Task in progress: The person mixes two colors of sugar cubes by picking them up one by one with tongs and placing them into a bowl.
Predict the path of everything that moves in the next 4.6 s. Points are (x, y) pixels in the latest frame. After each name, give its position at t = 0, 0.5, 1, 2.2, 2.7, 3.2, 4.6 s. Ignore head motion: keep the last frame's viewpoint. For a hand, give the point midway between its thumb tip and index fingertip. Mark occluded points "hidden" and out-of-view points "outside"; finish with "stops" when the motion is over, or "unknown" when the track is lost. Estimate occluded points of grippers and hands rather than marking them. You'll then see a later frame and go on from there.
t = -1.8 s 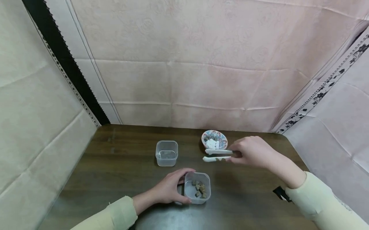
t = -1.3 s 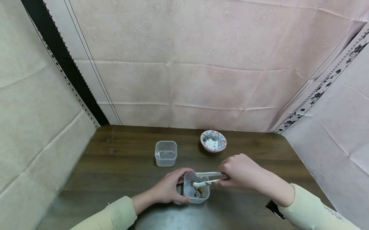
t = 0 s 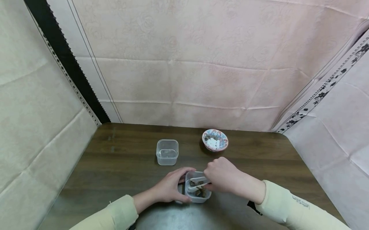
white tongs: (199, 183) (199, 182) (200, 182) (222, 140) (219, 137) (223, 136) (207, 183)
brown sugar cube: (193, 183) (192, 183) (191, 182) (208, 138) stops
right hand: (209, 183) (207, 183) (211, 184) (230, 145) (225, 141) (230, 141) (215, 184)

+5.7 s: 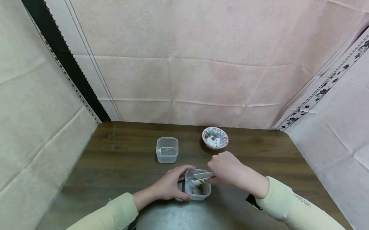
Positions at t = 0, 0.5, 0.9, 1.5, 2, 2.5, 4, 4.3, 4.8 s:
white tongs: (204, 178) (203, 182) (201, 185) (201, 181) (211, 168) (222, 150) (227, 134) (227, 134) (221, 155)
brown sugar cube: hidden hidden (194, 189) (192, 183) (198, 168) (208, 149) (213, 137) stops
right hand: (211, 178) (210, 181) (208, 185) (210, 181) (220, 172) (231, 155) (232, 138) (233, 139) (230, 159)

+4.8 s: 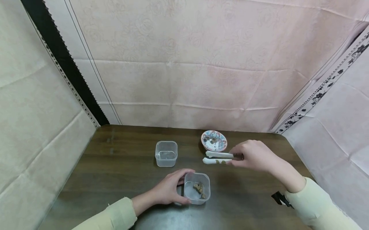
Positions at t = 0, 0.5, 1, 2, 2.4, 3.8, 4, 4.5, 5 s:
white tongs: (220, 158) (211, 181) (205, 182) (206, 180) (210, 174) (222, 137) (220, 137) (225, 135) (223, 145)
brown sugar cube: (195, 187) (195, 187) (195, 187) (193, 180) (196, 173) (211, 136) stops
right hand: (229, 162) (223, 184) (213, 185) (215, 183) (222, 177) (228, 141) (228, 140) (232, 139) (231, 150)

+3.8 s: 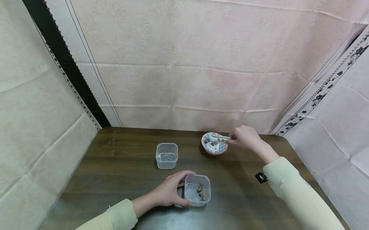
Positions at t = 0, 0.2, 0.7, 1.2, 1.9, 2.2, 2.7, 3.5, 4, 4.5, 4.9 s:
white tongs: (222, 139) (221, 138) (225, 136) (223, 146) (213, 179) (210, 184) (205, 184) (203, 183) (201, 187) stops
brown sugar cube: (199, 190) (199, 190) (199, 190) (199, 190) (199, 190) (199, 190) (199, 190) (199, 190) (194, 188) stops
right hand: (228, 143) (228, 142) (232, 141) (231, 151) (225, 182) (219, 186) (214, 184) (212, 185) stops

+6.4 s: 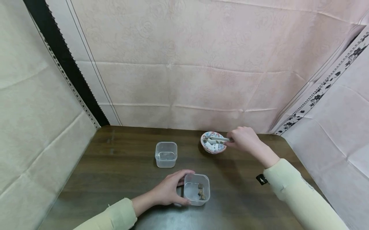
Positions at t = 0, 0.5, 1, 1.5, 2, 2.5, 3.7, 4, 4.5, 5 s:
white tongs: (220, 140) (219, 140) (221, 140) (220, 160) (212, 180) (206, 181) (200, 183) (198, 186) stops
right hand: (228, 143) (225, 143) (230, 144) (228, 165) (222, 182) (214, 186) (209, 187) (207, 185) (208, 187) (207, 188)

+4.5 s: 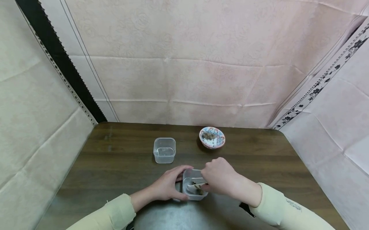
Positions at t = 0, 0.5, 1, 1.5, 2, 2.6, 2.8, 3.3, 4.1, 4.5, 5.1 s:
white tongs: (198, 183) (197, 182) (197, 181) (206, 172) (217, 148) (216, 136) (216, 137) (220, 135) (215, 169) (210, 178) (202, 181)
brown sugar cube: hidden hidden (193, 181) (194, 170) (205, 145) (204, 135) (204, 136) (204, 136) (204, 136) hidden hidden
right hand: (207, 183) (206, 184) (206, 183) (216, 174) (226, 153) (224, 140) (223, 141) (227, 140) (227, 171) (220, 180) (210, 180)

